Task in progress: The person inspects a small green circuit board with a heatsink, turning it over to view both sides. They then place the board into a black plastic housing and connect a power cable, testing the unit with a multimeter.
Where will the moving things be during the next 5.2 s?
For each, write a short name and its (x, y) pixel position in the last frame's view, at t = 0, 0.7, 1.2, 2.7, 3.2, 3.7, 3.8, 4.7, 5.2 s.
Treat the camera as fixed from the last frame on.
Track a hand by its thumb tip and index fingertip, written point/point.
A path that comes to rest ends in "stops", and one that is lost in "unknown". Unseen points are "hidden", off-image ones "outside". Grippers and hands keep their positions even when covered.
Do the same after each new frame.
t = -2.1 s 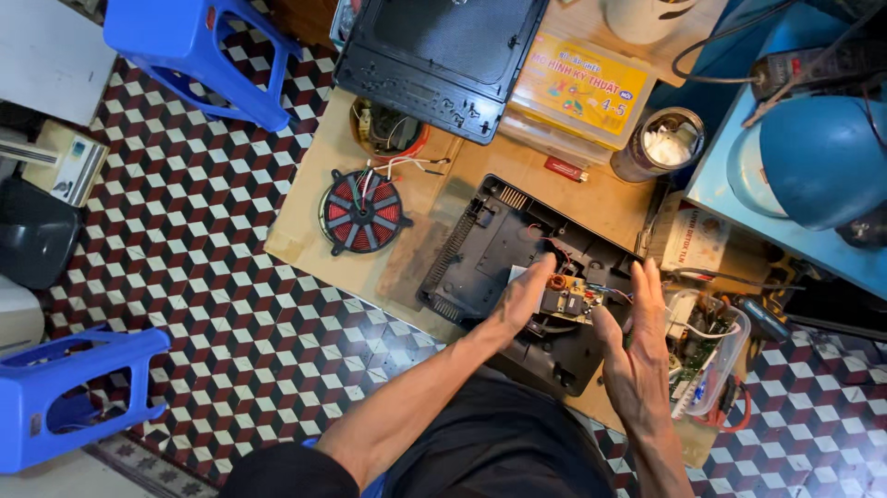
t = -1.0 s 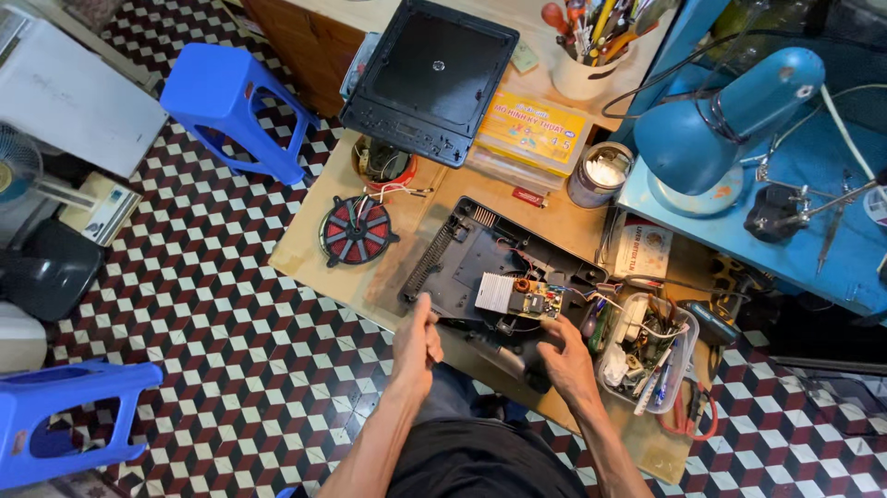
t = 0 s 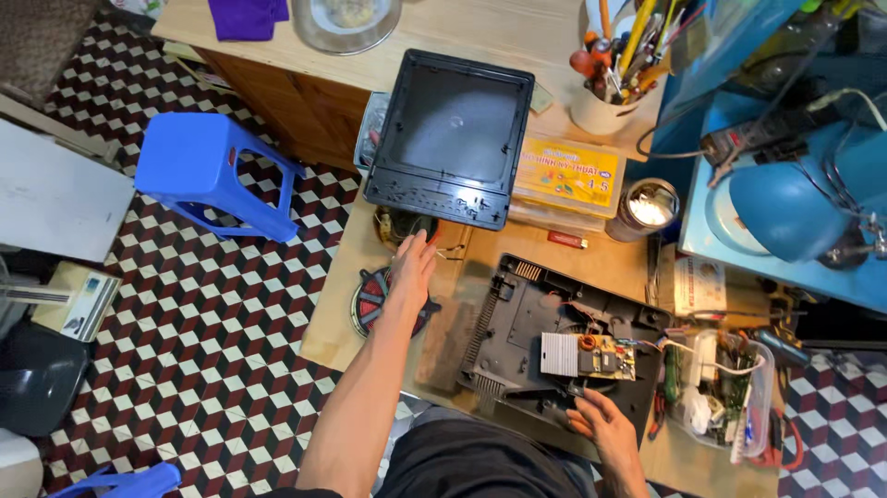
black cooktop top cover: (452, 138) (457, 144) (432, 111) (477, 146) stops
circuit board with silver heatsink: (588, 357) (588, 357) (588, 357) (588, 357) (609, 367) (608, 369) (603, 367) (690, 407) (631, 393)
left hand: (421, 236)/(420, 233) (443, 200)/(447, 196) (415, 108)/(423, 112) (546, 383)/(554, 338) (563, 396)/(570, 339) (568, 375)/(563, 343) (568, 366)/(560, 335) (651, 406)/(637, 395) (572, 372)/(573, 369)
right hand: (584, 403)/(583, 393) (572, 414)/(574, 405) (574, 419)/(575, 412) (646, 429)/(640, 420) (696, 431)/(684, 423) (686, 426)/(672, 417) (688, 431)/(675, 422) (697, 416)/(677, 415) (684, 445)/(665, 441)

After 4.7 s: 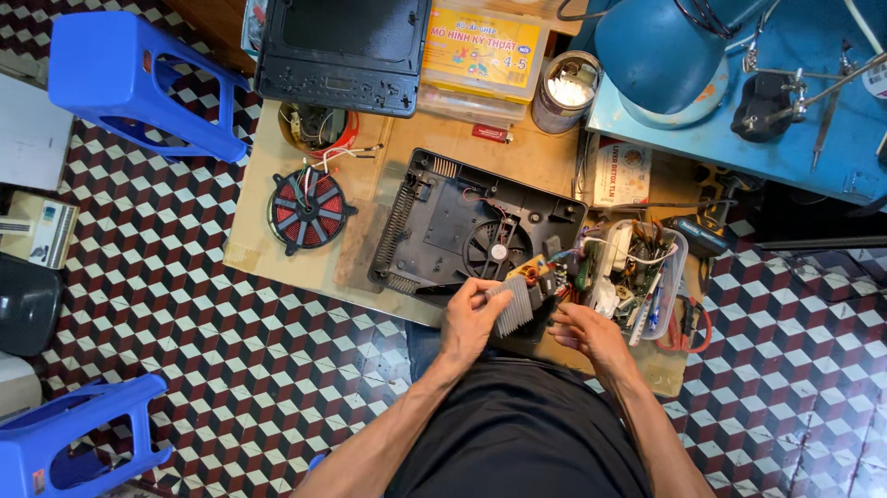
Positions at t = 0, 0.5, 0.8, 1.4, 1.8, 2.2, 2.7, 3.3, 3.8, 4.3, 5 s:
circuit board with silver heatsink: (527, 290) (521, 292) (539, 303) (470, 245) stops
black plastic base housing: (478, 242) (478, 242) (478, 242) (478, 242) (478, 242) (478, 242) (478, 242) (478, 242) (478, 242) (478, 242) (466, 257)
round red and black induction coil: (308, 209) (308, 209) (308, 209) (308, 209) (308, 209) (308, 209) (308, 209) (308, 209) (308, 209) (285, 206) (266, 215)
left hand: (507, 296)/(501, 289) (460, 275)/(467, 274) (489, 281)/(488, 281) (557, 336)/(550, 335) (648, 411)/(646, 386) (560, 404)/(562, 383) (501, 394)/(501, 370) (444, 348)/(449, 330) (311, 218)/(322, 220) (295, 235)/(316, 236) (333, 249)/(336, 245)
right hand: (575, 308)/(563, 310) (560, 335)/(549, 335) (594, 369)/(575, 364) (630, 456)/(603, 448) (682, 463)/(701, 431) (590, 457)/(601, 407) (520, 444)/(524, 394) (484, 391)/(489, 357) (480, 321)/(487, 316) (433, 299)/(439, 298) (527, 296)/(541, 299)

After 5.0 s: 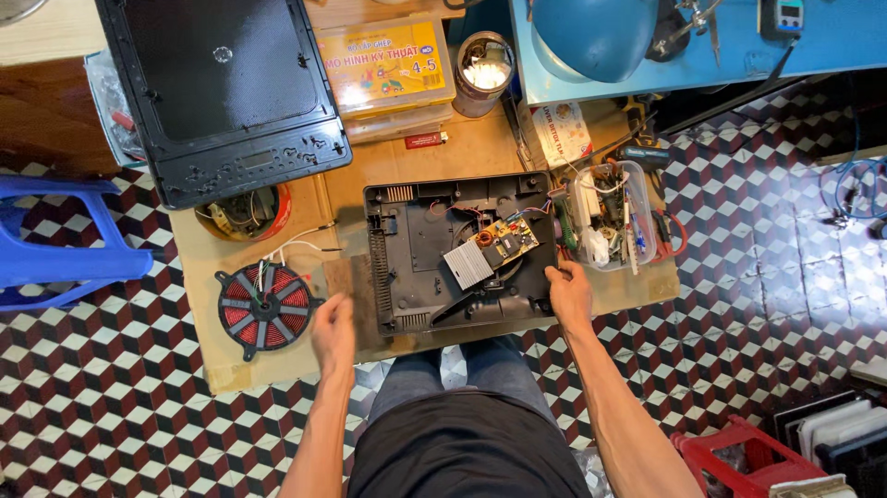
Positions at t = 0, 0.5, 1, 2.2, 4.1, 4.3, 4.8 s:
black plastic base housing: (463, 253) (456, 261) (478, 305) (449, 280) (443, 253) stops
black power cable with plug: (596, 159) (596, 159) hidden hidden (806, 250) (826, 233) (784, 384)
left hand: (344, 305)/(341, 299) (373, 274)/(366, 271) (393, 319)/(388, 312) (397, 295)/(368, 279) (808, 317)/(793, 314) (877, 282)/(859, 282) (818, 218)/(797, 210)
right hand: (550, 268)/(558, 264) (548, 260)/(544, 248) (574, 309)/(571, 295) (575, 276)/(571, 266) (786, 161)/(727, 160) (806, 240)/(720, 248) (776, 477)/(747, 485)

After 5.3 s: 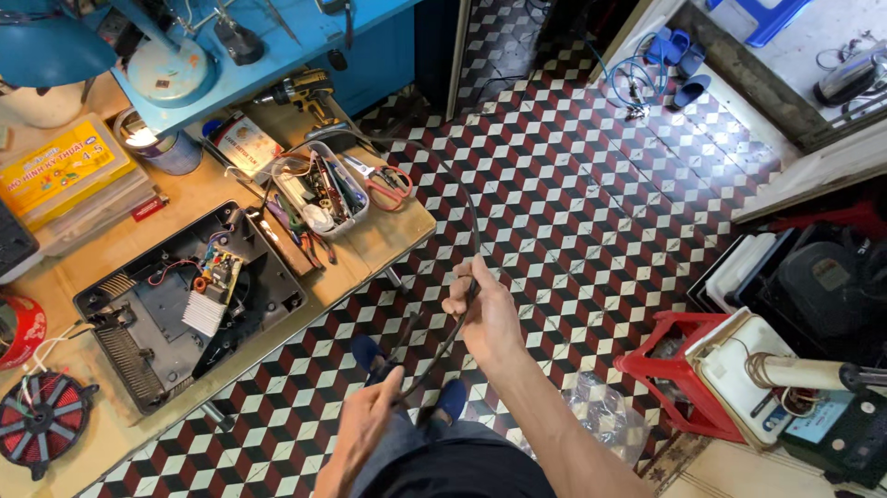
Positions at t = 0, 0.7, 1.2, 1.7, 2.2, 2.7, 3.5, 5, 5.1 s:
circuit board with silver heatsink: (212, 290) (212, 290) (212, 290) (212, 290) (212, 290) (212, 290) (212, 290) (154, 284) (153, 281)
black power cable with plug: (471, 284) (443, 339) (434, 326) (369, 318) (299, 371) (242, 446) (235, 313) (261, 236) (259, 237)
left hand: (397, 371)/(405, 401) (466, 446)/(445, 451) (416, 408)/(421, 413) (359, 311)/(382, 297) (303, 401)/(323, 381) (181, 460)/(191, 433) (130, 337)/(137, 333) (105, 306)/(123, 300) (107, 307)/(125, 299)
right hand: (481, 260)/(462, 274) (368, 368)/(356, 393) (438, 355)/(421, 363) (389, 401)/(381, 381) (265, 385)/(267, 361) (216, 386)/(222, 368) (179, 252)/(199, 259) (182, 262)/(188, 270) (180, 258)/(187, 265)

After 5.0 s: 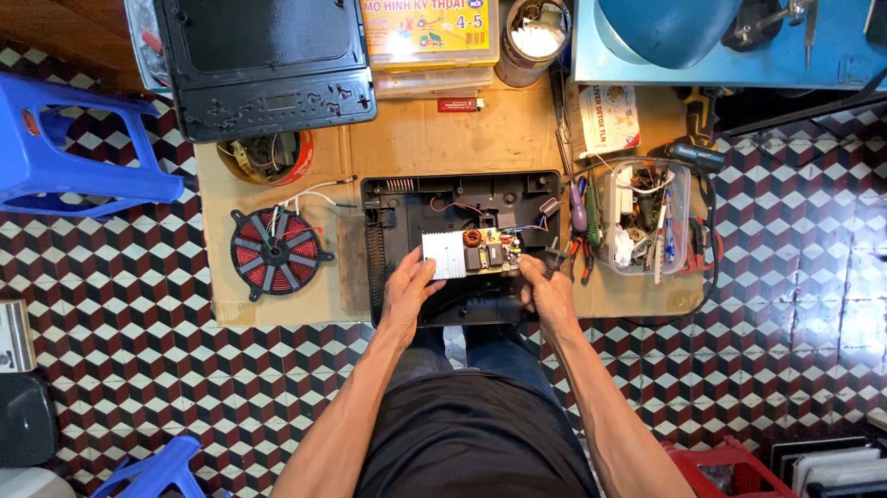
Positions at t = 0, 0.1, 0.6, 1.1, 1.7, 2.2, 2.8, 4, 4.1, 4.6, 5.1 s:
circuit board with silver heatsink: (471, 253) (472, 251) (473, 246) (479, 245) (469, 204) (516, 269) (386, 268) (383, 240) (384, 241) (397, 241) (388, 245)
black power cable with plug: (644, 315) (646, 318) (650, 315) (667, 312) (679, 307) (571, 288) (655, 232) (589, 250) stops
small green board with white ribbon cable: hidden hidden hidden hidden hidden hidden (559, 162) (559, 162) (573, 154) (590, 168) (621, 136)
left hand: (432, 262)/(428, 244) (432, 261)/(429, 244) (433, 258)/(431, 238) (438, 255)/(438, 236) (432, 211)/(429, 192) (485, 292)/(482, 269) (340, 286)/(342, 270) (342, 248)/(344, 243) (344, 250)/(342, 245) (359, 253)/(357, 248) (492, 286)/(491, 275)
right hand: (524, 262)/(513, 263) (528, 260)/(517, 260) (530, 257)/(520, 258) (535, 252)/(525, 258) (572, 192)/(567, 213) (593, 185)/(580, 191) (488, 187)/(488, 194) (616, 172)/(617, 175) (600, 158)/(601, 156) (610, 163)/(614, 158) (647, 171)/(659, 175)

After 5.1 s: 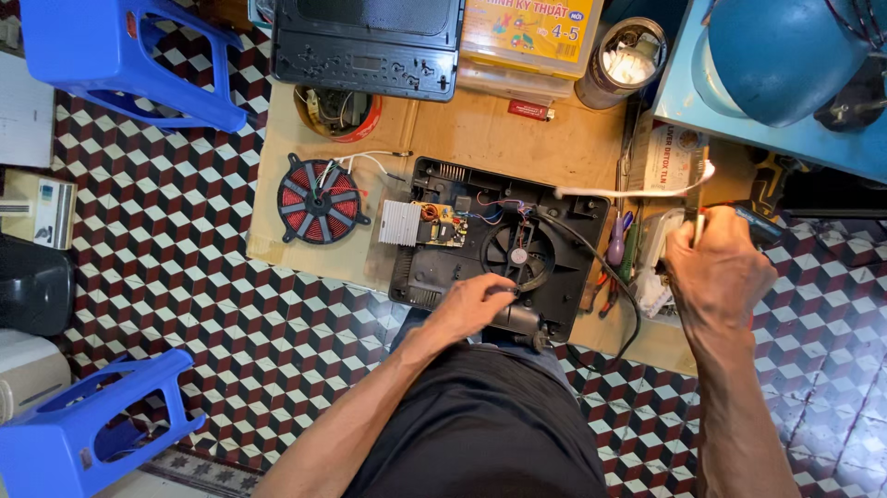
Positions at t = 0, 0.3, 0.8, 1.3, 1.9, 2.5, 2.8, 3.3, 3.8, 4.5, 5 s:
circuit board with silver heatsink: (423, 224) (423, 224) (423, 224) (423, 224) (418, 234) (425, 225) (421, 225) (424, 217) (459, 203) (473, 189) (475, 187)
small green board with white ribbon cable: (697, 201) (595, 291) (473, 306) (472, 284) (479, 243) (474, 253) (473, 251) (481, 242) (513, 231) (525, 233) (526, 224)
left hand: (508, 297)/(509, 286) (584, 275)/(570, 227) (497, 262)/(515, 261) (487, 292)/(485, 274) (440, 250)/(439, 258) (446, 234)/(457, 243) (427, 224)/(450, 235) (438, 221)/(457, 224) (468, 212)/(488, 215) (484, 202)/(498, 205) (487, 204)/(498, 206)
right hand: (693, 227)/(704, 234) (628, 282)/(640, 274) (524, 307)/(543, 287) (485, 257)/(488, 233) (497, 249)/(495, 242) (492, 251)/(487, 252) (494, 247)/(487, 247) (501, 247)/(495, 243) (521, 244)/(518, 240) (528, 234)/(517, 238) (528, 230)/(523, 232)

